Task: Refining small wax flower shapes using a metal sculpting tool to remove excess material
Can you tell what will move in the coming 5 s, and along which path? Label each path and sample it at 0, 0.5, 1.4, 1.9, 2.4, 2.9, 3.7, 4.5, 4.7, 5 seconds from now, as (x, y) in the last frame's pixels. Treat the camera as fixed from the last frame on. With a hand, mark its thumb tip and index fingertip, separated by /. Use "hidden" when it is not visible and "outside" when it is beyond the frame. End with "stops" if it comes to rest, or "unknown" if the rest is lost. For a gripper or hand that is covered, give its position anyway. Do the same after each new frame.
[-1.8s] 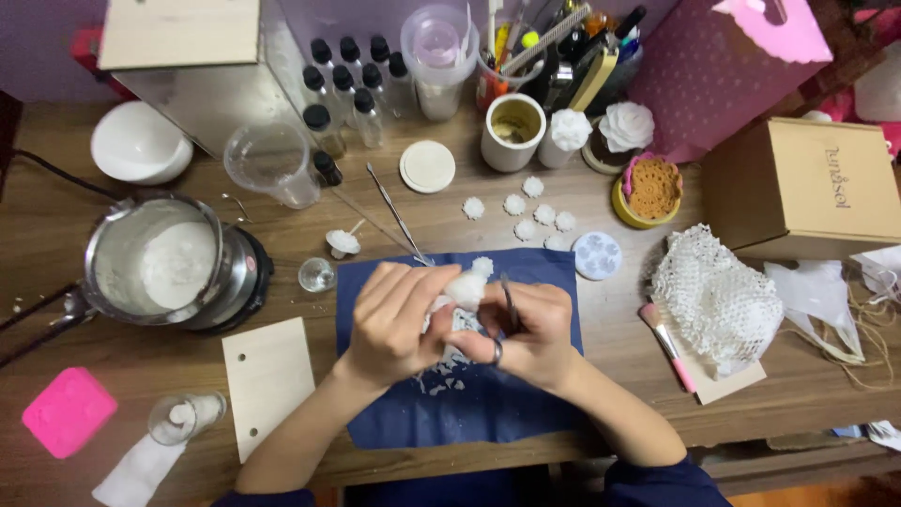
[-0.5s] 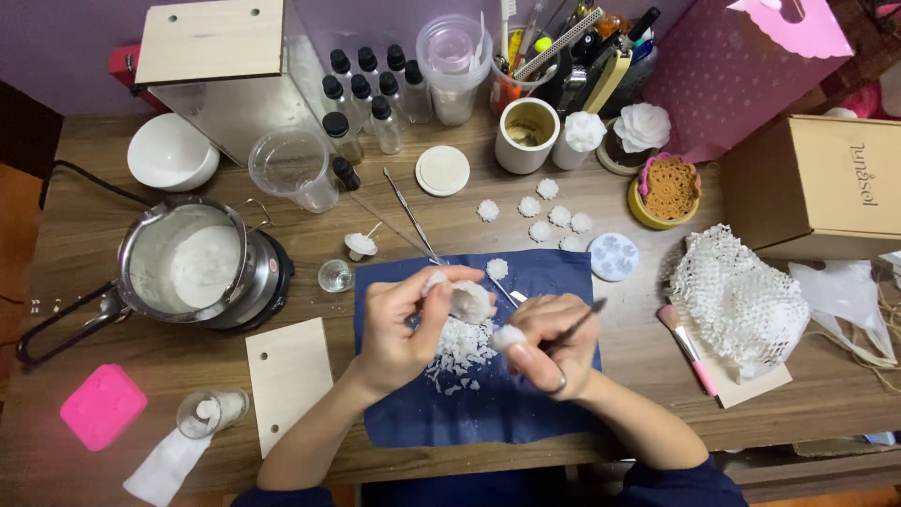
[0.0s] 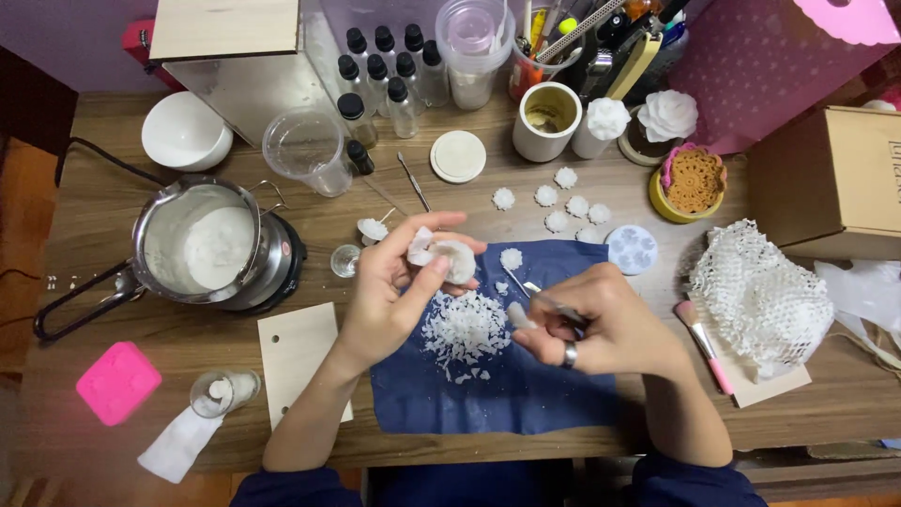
metal sculpting tool: (559, 310) hidden hidden (590, 363) (563, 339) (565, 361) hidden hidden hidden hidden
small white wax flower: (518, 315) (521, 300) (525, 274) stops
handful of white wax flowers: (446, 259) (456, 270) (462, 305) (461, 313) (460, 320) (459, 328) (440, 325) hidden hidden hidden
small white wax flower: hidden hidden (471, 276) (505, 308) (511, 312) (497, 309) (487, 312) (502, 339) (513, 339) (473, 315)
left hand: (448, 263)/(464, 218) (459, 240)/(487, 252) (465, 272)/(484, 300) (508, 308)/(498, 342) (507, 310)/(505, 349) (507, 305)/(495, 334) (481, 306)/(494, 318) (495, 332)/(509, 345) (503, 333)/(510, 343) (468, 308)/(482, 338)
right hand: (515, 339)/(553, 344) (538, 297)/(547, 294) (525, 307)/(501, 267) (506, 332)/(507, 313) (512, 331)/(518, 305) (518, 325)/(505, 298) (518, 324)/(490, 293) (524, 331)/(495, 328) (533, 331)/(505, 321) (548, 353)/(500, 328)

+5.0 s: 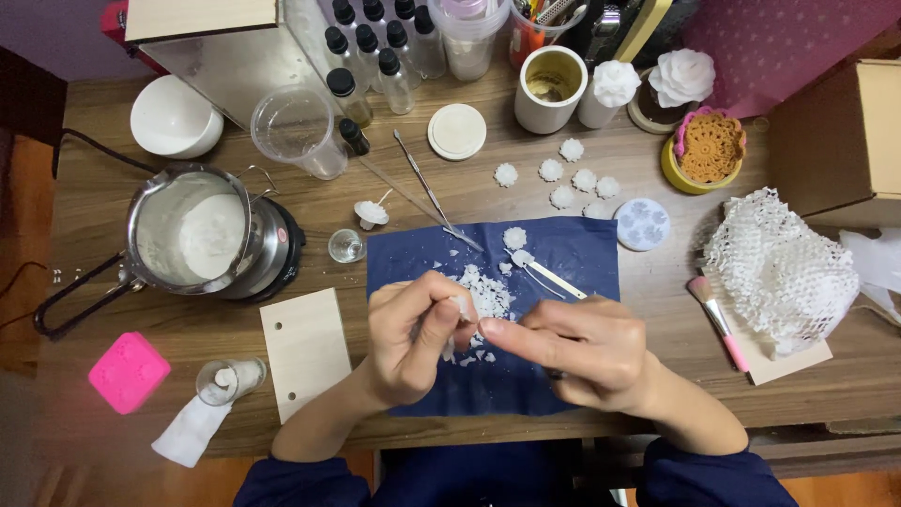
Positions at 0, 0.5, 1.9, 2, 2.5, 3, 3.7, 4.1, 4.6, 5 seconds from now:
metal sculpting tool: hidden (503, 325) hidden hidden hidden hidden (583, 315) hidden hidden hidden
handful of white wax flowers: hidden (430, 328) (453, 339) (454, 339) (446, 344) (408, 347) (418, 339) (433, 346) (450, 354) (440, 352)
small white wax flower: (460, 307) (481, 321) (495, 341) (495, 342) (504, 334) (462, 341) (476, 343) (484, 344) (500, 347) (475, 337)
left hand: (454, 300)/(472, 330) (482, 322)/(473, 345) (493, 336)/(492, 361) (494, 336)/(492, 361) (497, 326)/(492, 361) (459, 333)/(470, 355) (464, 315)/(475, 341) (476, 334)/(474, 370) (496, 345)/(500, 372) (472, 335)/(472, 362)
right hand: (543, 343)/(490, 320) (518, 329)/(476, 295) (534, 314)/(492, 325) (530, 313)/(493, 326) (513, 327)/(494, 326) (529, 331)/(497, 322) (512, 334)/(468, 308) (531, 332)/(476, 323) (533, 329)/(483, 326) (513, 339)/(480, 312)

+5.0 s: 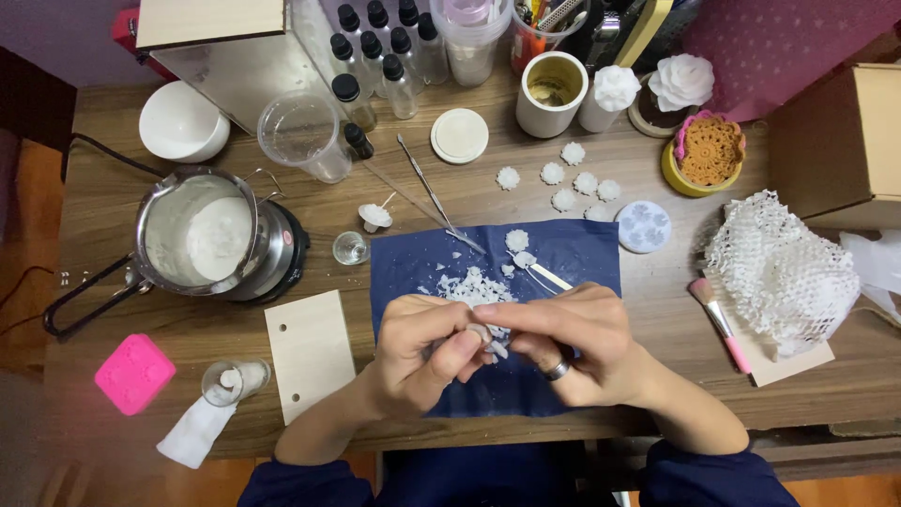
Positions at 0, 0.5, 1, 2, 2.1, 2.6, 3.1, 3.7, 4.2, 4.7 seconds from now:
small white wax flower: (480, 334) hidden hidden (493, 351) (496, 357) (492, 356) (489, 356) (495, 365) (499, 360) (501, 358)
left hand: (477, 331)/(477, 359) (479, 333)/(468, 359) (490, 350)/(472, 379) (492, 338)/(477, 386) (493, 344)/(478, 390) (496, 356)/(470, 386) (480, 346)/(475, 369) (487, 351)/(486, 376) (490, 347)/(490, 370) (493, 351)/(489, 365)
right hand: (518, 336)/(485, 310) (530, 325)/(481, 320) (528, 334)/(491, 345) (527, 341)/(488, 335) (535, 345)/(494, 334) (529, 354)/(499, 343) (524, 351)/(483, 342) (531, 352)/(487, 344) (538, 341)/(487, 340) (534, 353)/(489, 342)

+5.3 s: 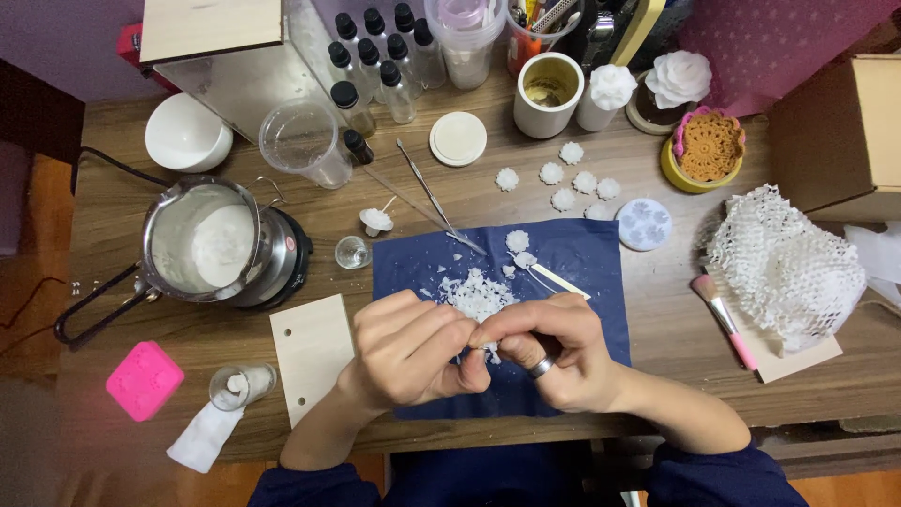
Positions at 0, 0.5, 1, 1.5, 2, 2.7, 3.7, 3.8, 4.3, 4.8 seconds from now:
metal sculpting tool: hidden (624, 321) (674, 306) (599, 253) (546, 260) hidden (543, 335) (544, 334) (527, 348) (632, 308)
small white wax flower: (487, 346) (492, 329) (497, 315) (502, 288) (507, 264) (492, 321) (492, 331) (495, 330) (492, 340) (484, 354)
left hand: (488, 363)/(466, 340) (455, 332)/(463, 328) (503, 318)/(489, 312) (468, 330)/(473, 319) (464, 261)/(475, 260) (502, 337)/(496, 309) (501, 340)/(488, 326) (500, 338)/(489, 321) (492, 362)/(477, 328) (491, 360)/(481, 344)
right hand: (502, 343)/(480, 341) (522, 341)/(499, 312) (525, 318)/(522, 296) (527, 270)/(520, 268) (503, 274)/(511, 258) (522, 347)/(517, 267) (525, 337)/(528, 333) (522, 336)/(526, 335) (519, 361)/(486, 330) (525, 347)/(476, 334)

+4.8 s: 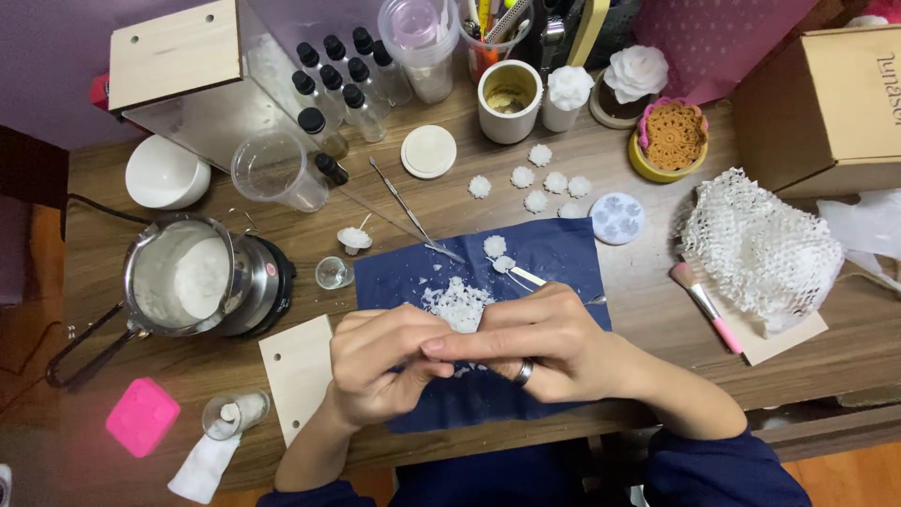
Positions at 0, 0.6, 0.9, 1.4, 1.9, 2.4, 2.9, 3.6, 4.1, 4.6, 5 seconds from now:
metal sculpting tool: (584, 304) (465, 378) (463, 375) hidden hidden hidden hidden (572, 314) (530, 327) (492, 337) (487, 350)
handful of white wax flowers: hidden hidden hidden hidden (418, 376) (411, 373) (406, 364) (402, 344) (391, 340) (412, 343) hidden
small white wax flower: (447, 362) (440, 380) (448, 372) (456, 373) (462, 367) (454, 367) (437, 359) (444, 339) (442, 319) (466, 332) (467, 348)
left hand: (450, 367)/(447, 352) (441, 398)/(448, 365) (454, 390)/(452, 363) (474, 387)/(470, 341) (465, 384)/(465, 349) (464, 387)/(461, 354) (438, 355)/(449, 355) (438, 332)/(441, 345) (448, 321)/(454, 332) (466, 341)/(462, 328) (477, 370)/(456, 340)
right hand: (488, 351)/(436, 343) (468, 384)/(431, 370) (469, 374)/(440, 360) (481, 358)/(455, 363) (476, 362)/(461, 357) (469, 366)/(459, 359) (503, 348)/(466, 337) (458, 347)/(413, 323) (478, 329)/(435, 308) (497, 339)/(465, 298) (488, 357)/(460, 324)

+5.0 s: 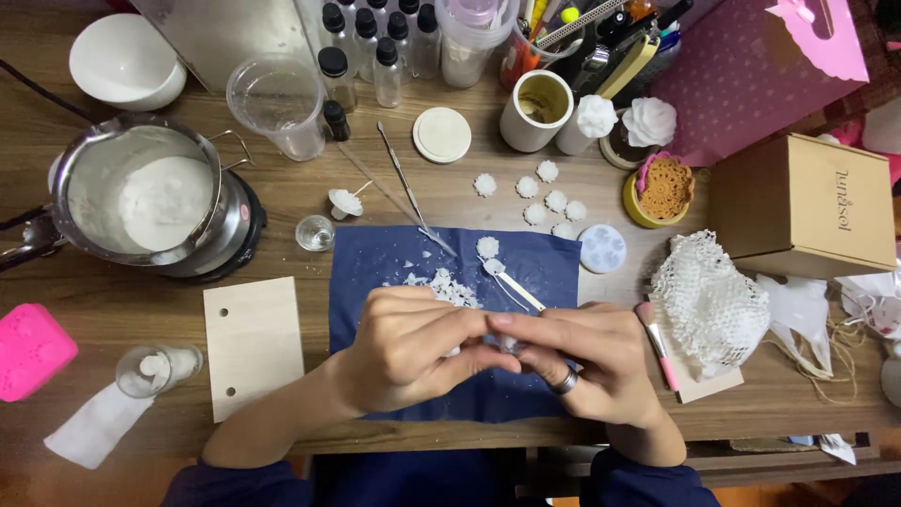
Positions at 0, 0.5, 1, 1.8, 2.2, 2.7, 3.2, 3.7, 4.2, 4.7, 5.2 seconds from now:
metal sculpting tool: (524, 348) (522, 360) (515, 376) hidden hidden hidden (520, 353) (517, 356) (510, 352) (514, 361) (544, 350)
handful of white wax flowers: hidden hidden hidden hidden hidden hidden hidden (431, 356) (426, 351) (421, 346) (416, 341)
small white wax flower: (505, 342) (503, 358) (504, 374) (501, 364) (490, 342) (489, 339) (495, 349) (489, 340) (493, 340) (494, 352) (489, 349)
left hand: (515, 367)/(493, 332) (501, 366)/(497, 342) (507, 376)/(487, 348) (507, 365)/(495, 326) (486, 348)/(508, 324) (485, 348)/(487, 331) (488, 350)/(505, 320) (484, 344)/(507, 314) (477, 328)/(506, 308) (492, 361)/(499, 333) (496, 356)/(491, 340)
right hand: (523, 356)/(497, 316) (521, 366)/(491, 340) (518, 379)/(496, 361) (504, 355)/(507, 363) (535, 377)/(517, 358) (524, 354)/(496, 317) (522, 361)/(504, 331) (525, 360)/(516, 341) (512, 361)/(500, 325) (514, 369)/(494, 339) (559, 349)/(537, 318)

